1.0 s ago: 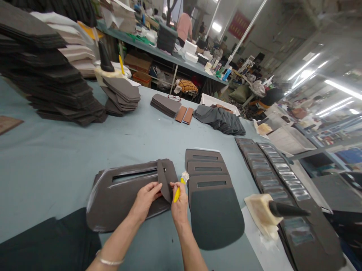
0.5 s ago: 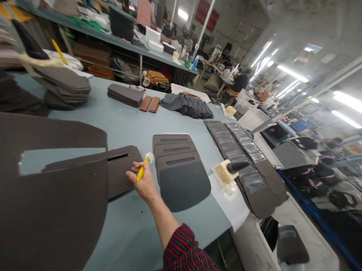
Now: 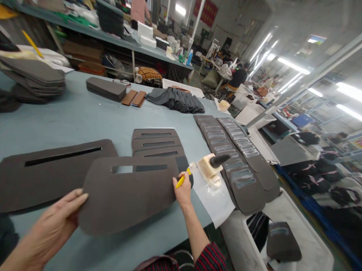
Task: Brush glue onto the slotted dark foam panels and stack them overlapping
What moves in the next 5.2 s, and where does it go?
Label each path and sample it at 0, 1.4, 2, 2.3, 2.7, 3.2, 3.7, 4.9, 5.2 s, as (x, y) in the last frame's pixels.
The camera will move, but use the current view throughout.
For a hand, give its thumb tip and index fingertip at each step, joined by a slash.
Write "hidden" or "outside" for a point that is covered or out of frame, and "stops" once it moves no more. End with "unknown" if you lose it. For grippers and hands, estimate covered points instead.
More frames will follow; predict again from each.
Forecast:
yellow-handled glue brush: (184, 178) (193, 171) stops
slotted dark foam panel: (131, 192) (165, 182) (164, 183) (165, 181) stops
right hand: (174, 179)/(179, 178) (192, 173)/(188, 173) (192, 174)/(189, 173) (191, 174)/(188, 172) (189, 172)/(187, 169) stops

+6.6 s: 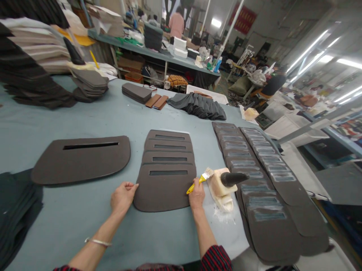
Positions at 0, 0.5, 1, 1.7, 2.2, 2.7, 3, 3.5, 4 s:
yellow-handled glue brush: (199, 181) (198, 182) (198, 181) (189, 172) (186, 183) (113, 206) (119, 202) (113, 205) (196, 201)
slotted dark foam panel: (165, 187) (166, 187) (166, 187) (169, 186) (166, 178) stops
dark green fabric piece: (16, 215) (16, 215) (16, 215) (16, 215) outside outside (69, 235) (71, 237) (156, 210)
left hand: (137, 184)/(133, 187) (137, 184)/(134, 188) (136, 183)/(136, 183) (153, 179)/(153, 171) outside (48, 234)/(54, 238) (44, 242)/(14, 243) (48, 239)/(40, 248) (131, 210)/(128, 202)
right hand: (197, 188)/(194, 180) (197, 187)/(194, 181) (197, 186)/(193, 180) (186, 176)/(183, 172) (177, 188)/(178, 186) (94, 225)/(100, 212) (106, 217)/(106, 210) (111, 212)/(107, 211) (192, 205)/(188, 202)

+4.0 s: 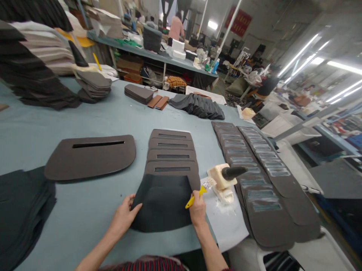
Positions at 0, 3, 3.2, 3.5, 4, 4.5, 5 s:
yellow-handled glue brush: (200, 193) hidden hidden (79, 142) (45, 127) (131, 129) (109, 142)
dark green fabric piece: (163, 202) (169, 188) stops
left hand: (141, 202)/(137, 195) (126, 196)/(126, 195) (96, 181)/(96, 176) (92, 172)/(91, 160) (86, 170)/(89, 158) (90, 168)/(93, 160) (92, 168)/(92, 160)

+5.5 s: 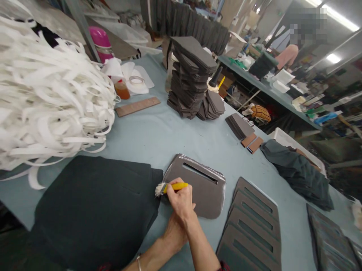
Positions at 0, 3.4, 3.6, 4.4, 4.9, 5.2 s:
yellow-handled glue brush: (171, 187) hidden outside outside outside outside
slotted dark foam panel: (195, 187) (198, 255) outside outside outside outside
left hand: (189, 218)/(196, 210) outside/(212, 268) outside outside outside outside

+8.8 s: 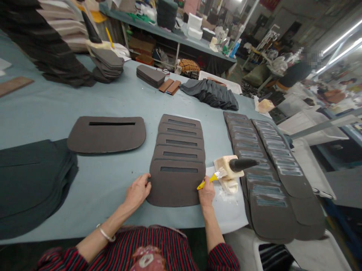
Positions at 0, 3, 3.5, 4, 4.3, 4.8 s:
yellow-handled glue brush: (210, 180) (150, 183) (145, 182) (183, 190) (209, 196) (212, 196)
slotted dark foam panel: (176, 183) (178, 169) stops
dark green fabric piece: (31, 184) (104, 197) (113, 195) (147, 202) (175, 203) (176, 202)
left hand: (149, 183)/(151, 178) (114, 198)/(115, 196) (103, 191)/(86, 188) (135, 197)/(134, 194) (154, 202)/(151, 195) (149, 201)/(148, 195)
right hand: (206, 184)/(204, 179) (139, 200)/(141, 187) (138, 195)/(138, 188) (175, 199)/(173, 192) (193, 198)/(201, 193) (200, 194)/(205, 192)

